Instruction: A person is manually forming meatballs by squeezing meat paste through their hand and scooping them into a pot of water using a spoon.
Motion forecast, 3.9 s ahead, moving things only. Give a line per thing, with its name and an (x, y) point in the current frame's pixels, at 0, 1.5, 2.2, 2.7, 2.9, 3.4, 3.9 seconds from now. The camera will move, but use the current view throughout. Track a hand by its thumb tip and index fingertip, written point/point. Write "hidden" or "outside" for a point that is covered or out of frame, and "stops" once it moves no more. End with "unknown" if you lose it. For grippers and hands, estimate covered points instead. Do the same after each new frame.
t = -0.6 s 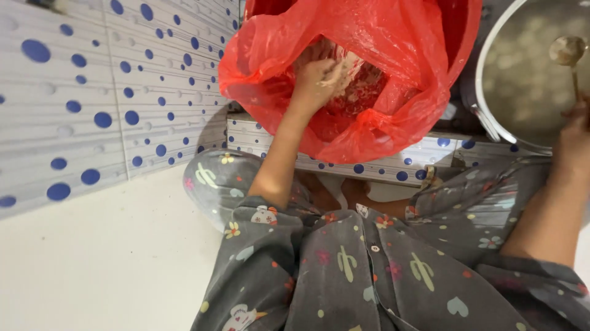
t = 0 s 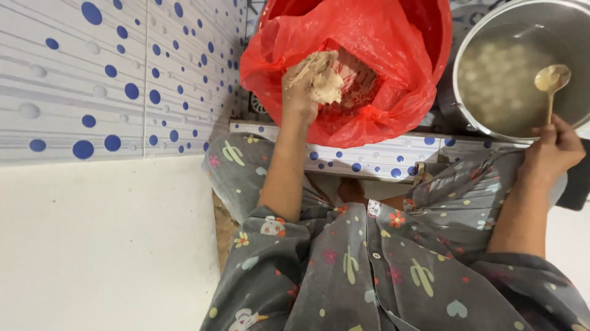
handful of meat paste: (324, 81) (337, 72) (335, 72) (337, 69) (336, 70) (332, 67) (335, 74)
left hand: (323, 63)/(326, 53) (355, 76)/(348, 70) (359, 77)/(348, 65) (337, 58)/(353, 63) (358, 81)/(351, 59) (353, 67)/(337, 76) (357, 81)/(347, 72)
right hand: (547, 131)/(547, 111) (546, 117)/(542, 105) (544, 117)/(541, 104) (544, 118)/(541, 107) (545, 117)/(540, 107) (544, 118)/(535, 106) (546, 116)/(541, 105)

